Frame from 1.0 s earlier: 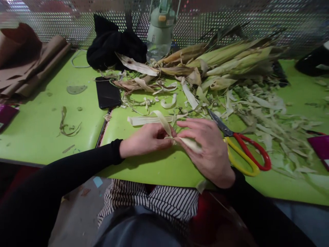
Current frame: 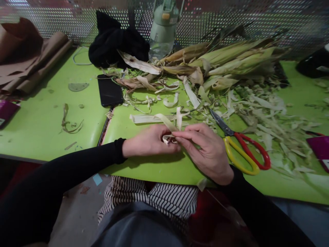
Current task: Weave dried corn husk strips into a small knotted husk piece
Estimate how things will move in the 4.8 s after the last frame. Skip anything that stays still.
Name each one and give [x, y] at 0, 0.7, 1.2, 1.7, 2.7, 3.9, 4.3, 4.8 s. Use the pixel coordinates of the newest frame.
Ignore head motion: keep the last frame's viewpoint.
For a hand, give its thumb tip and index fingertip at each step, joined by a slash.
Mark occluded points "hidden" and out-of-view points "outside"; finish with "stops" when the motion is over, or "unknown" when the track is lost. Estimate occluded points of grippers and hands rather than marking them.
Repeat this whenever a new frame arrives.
knotted corn husk piece: [174, 134] [178, 135] [177, 140] [176, 140] [180, 134] [181, 120] [178, 117] [177, 117]
left hand: [186, 149]/[182, 146] [179, 143]/[177, 150] [178, 140]/[177, 146] [176, 139]/[177, 146] [184, 143]/[181, 142] [183, 127]/[183, 124] [179, 120]/[179, 114] [179, 113]/[179, 113]
right hand: [178, 136]/[170, 134] [180, 135]/[179, 134] [180, 138]/[179, 140] [177, 144]/[175, 145] [181, 134]/[181, 129] [178, 129]/[177, 133] [176, 139]/[181, 148] [171, 147]/[175, 153]

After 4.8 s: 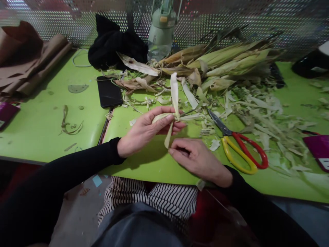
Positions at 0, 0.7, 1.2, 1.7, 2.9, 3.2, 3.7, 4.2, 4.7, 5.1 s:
knotted corn husk piece: [176, 117] [176, 127] [182, 138] [181, 124] [183, 140] [186, 145] [190, 146] [180, 126] [182, 133] [182, 130]
left hand: [178, 113]/[178, 113] [179, 134]/[175, 130] [183, 142]/[180, 144] [182, 125]/[180, 124] [192, 147]/[190, 143] [193, 152]/[191, 151] [193, 153]/[196, 160] [183, 128]/[178, 131] [178, 134]/[178, 135] [183, 128]/[183, 131]
right hand: [170, 147]/[174, 153] [189, 127]/[188, 122] [187, 127]/[188, 128] [171, 139]/[173, 148] [187, 127]/[184, 132] [189, 128]/[185, 132] [190, 128]/[186, 136] [176, 141]/[181, 143] [174, 149]/[180, 160] [174, 137]/[177, 136]

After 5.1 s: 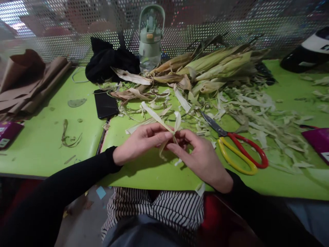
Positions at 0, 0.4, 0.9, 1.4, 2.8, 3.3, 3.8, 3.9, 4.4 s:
knotted corn husk piece: [173, 134] [171, 137] [173, 134] [170, 129] [171, 132] [166, 125] [163, 122] [164, 122] [165, 124]
left hand: [173, 133]/[174, 136] [177, 138]/[174, 135] [171, 136]/[178, 133] [166, 130]/[174, 127] [172, 134]/[172, 128] [166, 124]/[164, 117] [166, 123]/[163, 116] [167, 124]/[164, 116] [169, 128]/[165, 119]
right hand: [166, 143]/[171, 141] [172, 144]/[176, 156] [181, 132]/[179, 148] [195, 122]/[185, 129] [177, 132]/[178, 132] [178, 140]/[177, 134] [169, 135]/[163, 144] [169, 131]/[162, 143] [166, 141]/[169, 132]

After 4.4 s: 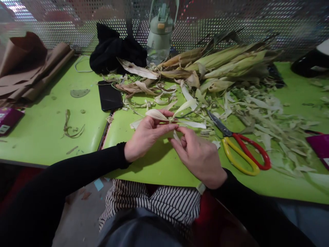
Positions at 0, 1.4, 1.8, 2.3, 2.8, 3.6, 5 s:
knotted corn husk piece: [172, 121] [174, 129] [172, 129] [172, 131] [179, 136] [176, 133] [178, 137]
left hand: [176, 124]/[173, 115] [180, 132]/[178, 124] [179, 135]/[177, 128] [181, 135]/[176, 130] [184, 143]/[178, 142] [178, 136]/[175, 138] [186, 147]/[178, 140]
right hand: [171, 138]/[175, 129] [178, 133]/[178, 130] [180, 137]/[175, 135] [180, 141]/[174, 140] [182, 136]/[181, 136] [180, 134]/[183, 134] [180, 134]/[180, 133]

